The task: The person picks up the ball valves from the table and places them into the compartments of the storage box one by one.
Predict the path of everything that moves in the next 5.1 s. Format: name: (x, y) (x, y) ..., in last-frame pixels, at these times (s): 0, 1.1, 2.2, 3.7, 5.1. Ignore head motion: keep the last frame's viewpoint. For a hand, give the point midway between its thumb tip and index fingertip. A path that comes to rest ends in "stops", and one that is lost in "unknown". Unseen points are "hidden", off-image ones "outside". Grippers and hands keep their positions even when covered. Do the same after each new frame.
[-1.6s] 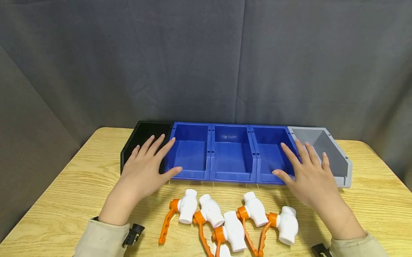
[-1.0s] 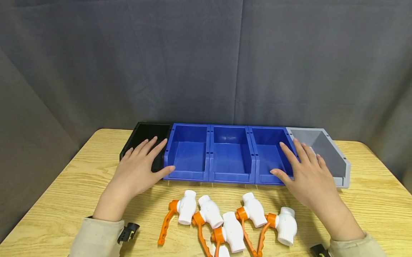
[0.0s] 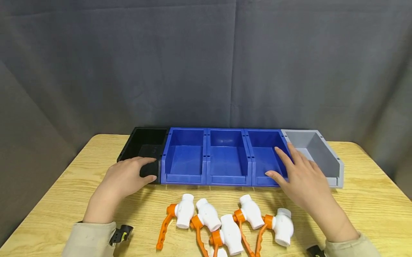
white ball valve with orange handle: (281, 226) (281, 226) (281, 226) (283, 211) (321, 164)
left hand: (159, 166) (158, 173) stops
right hand: (268, 158) (277, 165) (264, 219) (272, 207) (310, 164)

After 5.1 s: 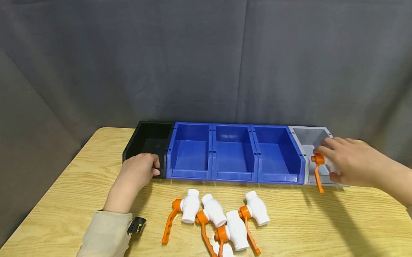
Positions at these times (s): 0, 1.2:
white ball valve with orange handle: (329, 163) (322, 143)
right hand: (318, 162) (312, 146)

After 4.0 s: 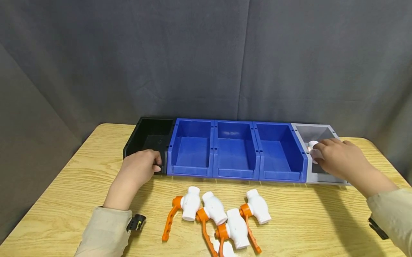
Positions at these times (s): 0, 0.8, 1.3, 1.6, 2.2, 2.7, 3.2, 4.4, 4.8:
right hand: (309, 153) (317, 165) (304, 175) (296, 182) (280, 196) (262, 200) (254, 206) (248, 210) (249, 212)

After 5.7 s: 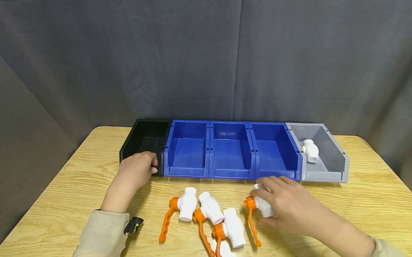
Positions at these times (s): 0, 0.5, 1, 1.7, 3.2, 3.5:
white ball valve with orange handle: (262, 202) (270, 187) (281, 171) (285, 154) (273, 143) hidden
right hand: (254, 204) (262, 189) (271, 173) (274, 157) (266, 146) unknown

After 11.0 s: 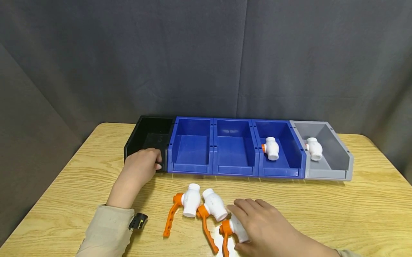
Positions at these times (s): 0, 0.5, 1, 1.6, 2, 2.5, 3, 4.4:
white ball valve with orange handle: (238, 226) (243, 221) (249, 205) (250, 185) (250, 169) (250, 158) (248, 147) (237, 139)
right hand: (231, 219) (236, 213) (241, 200) (243, 182) (243, 168) (243, 156) (242, 147) (232, 141)

